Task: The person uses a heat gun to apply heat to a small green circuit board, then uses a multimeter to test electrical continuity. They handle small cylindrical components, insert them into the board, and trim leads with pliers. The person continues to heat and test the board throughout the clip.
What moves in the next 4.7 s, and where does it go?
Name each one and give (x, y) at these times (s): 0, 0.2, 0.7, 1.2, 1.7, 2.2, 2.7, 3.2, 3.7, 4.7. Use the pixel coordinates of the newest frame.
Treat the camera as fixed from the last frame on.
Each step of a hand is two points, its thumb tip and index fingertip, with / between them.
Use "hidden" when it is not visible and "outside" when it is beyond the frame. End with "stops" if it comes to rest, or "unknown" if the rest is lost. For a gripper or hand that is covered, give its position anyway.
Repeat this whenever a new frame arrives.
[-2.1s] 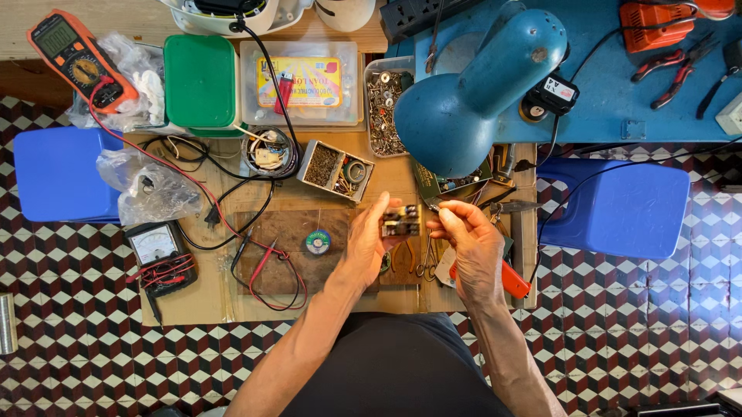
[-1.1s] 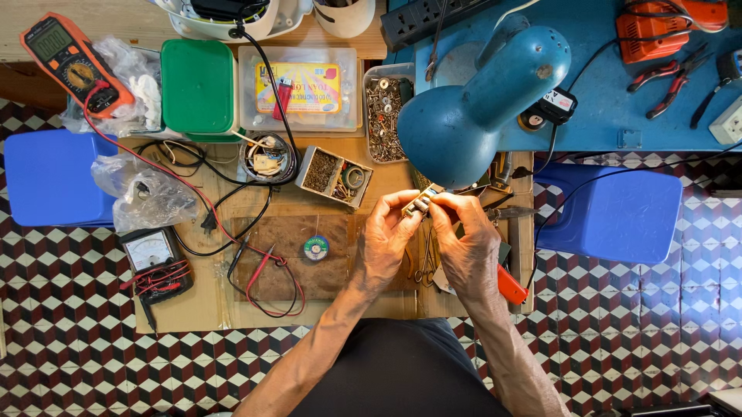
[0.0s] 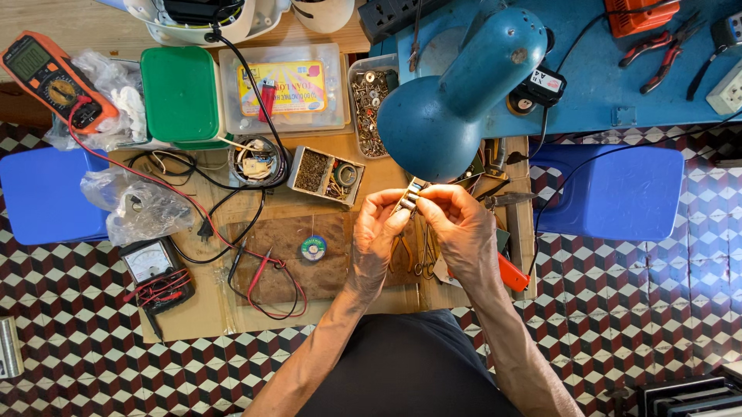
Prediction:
small green circuit board: (410, 196) (410, 196) (409, 195) (411, 199) (411, 200) (408, 205) (400, 214) (379, 225) (379, 223) (379, 200)
left hand: (403, 213)/(403, 196) (402, 212)/(403, 195) (402, 211)/(403, 191) (411, 218)/(406, 195) (414, 216)/(407, 193) (416, 218)/(403, 198) (405, 218)/(398, 199) (376, 218)/(383, 204) (376, 218)/(384, 199) (395, 239)/(380, 207)
right hand: (422, 203)/(423, 195) (423, 203)/(423, 194) (423, 196)/(423, 192) (427, 202)/(426, 195) (428, 202)/(426, 200) (426, 210)/(425, 209) (448, 196)/(437, 198) (405, 221)/(392, 221) (405, 221)/(391, 225) (400, 217)/(394, 211)

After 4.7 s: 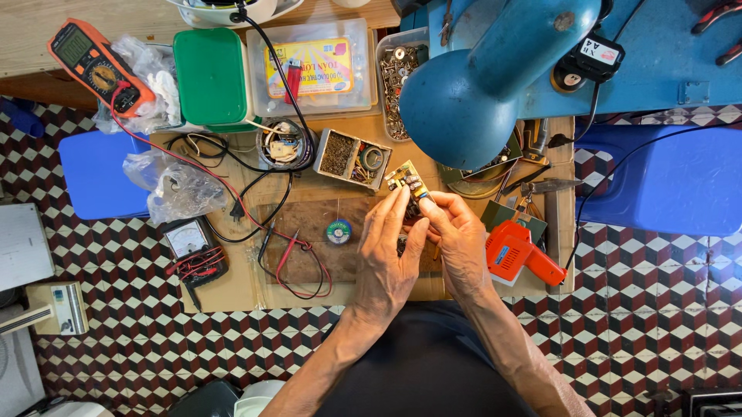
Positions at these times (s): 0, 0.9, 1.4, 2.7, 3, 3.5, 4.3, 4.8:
small green circuit board: (407, 184) (414, 182) (414, 182) (435, 198) (458, 218) (467, 227) (438, 219) (415, 203)
left hand: (423, 225)/(407, 191) (415, 219)/(400, 183) (405, 210)/(403, 186) (411, 204)/(422, 193) (440, 219)/(442, 206) (470, 241)/(464, 213) (438, 229)/(431, 210) (408, 207)/(405, 197)
right hand: (429, 203)/(424, 196) (414, 209)/(422, 192) (411, 212)/(421, 190) (479, 260)/(482, 239) (537, 250)/(528, 231) (504, 216)/(483, 205) (485, 215)/(472, 202) (691, 199)/(730, 189)

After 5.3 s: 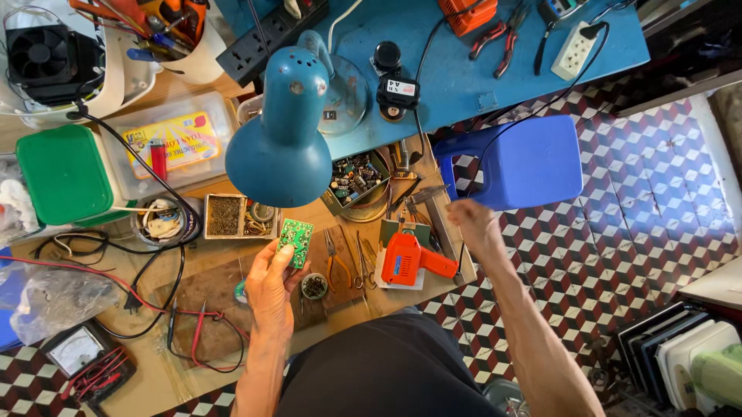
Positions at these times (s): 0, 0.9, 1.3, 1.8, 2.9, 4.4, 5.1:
small green circuit board: (293, 243) (227, 300) (215, 309) (195, 336) (208, 316) (249, 252) (269, 300)
orange soldering gun: (408, 258) (397, 287) (330, 287) (254, 219) (249, 214) (347, 283) (245, 230)
left hand: (285, 250)/(285, 240) (217, 309)/(222, 299) (203, 319)/(210, 306) (180, 348)/(191, 333) (195, 325)/(203, 315) (238, 263)/(237, 251) (260, 308)/(261, 296)
right hand: (454, 207)/(448, 207) (390, 297)/(382, 284) (313, 313)/(321, 305) (232, 244)/(243, 250) (228, 236)/(235, 243) (307, 300)/(308, 280) (223, 266)/(247, 265)

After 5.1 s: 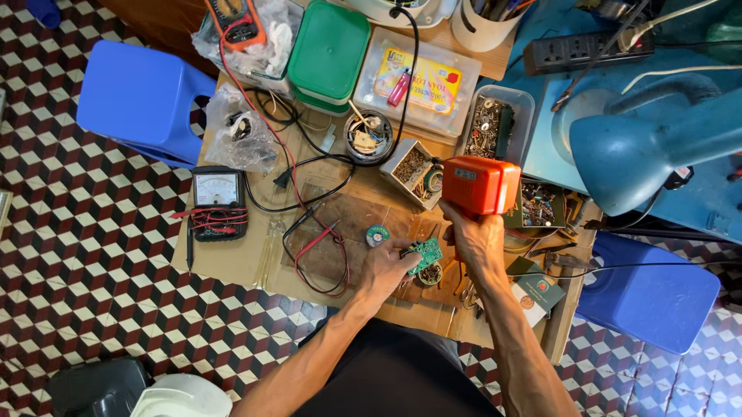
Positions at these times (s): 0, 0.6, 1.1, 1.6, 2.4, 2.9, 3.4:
small green circuit board: (423, 254) (421, 251) (420, 253) (419, 252) (423, 226) (501, 213) (503, 210)
orange soldering gun: (479, 186) (478, 186) (478, 188) (479, 189) (531, 252) (578, 304) (575, 289)
left hand: (418, 255)/(411, 246) (415, 252)/(409, 244) (414, 255)/(407, 245) (413, 255)/(406, 246) (418, 232)/(411, 222) (494, 212)/(488, 207) (500, 209)/(493, 204)
right hand: (443, 203)/(448, 215) (444, 202)/(452, 214) (443, 203)/(451, 215) (441, 205)/(451, 210) (483, 261)/(492, 258) (527, 301)/(530, 296) (529, 287)/(530, 286)

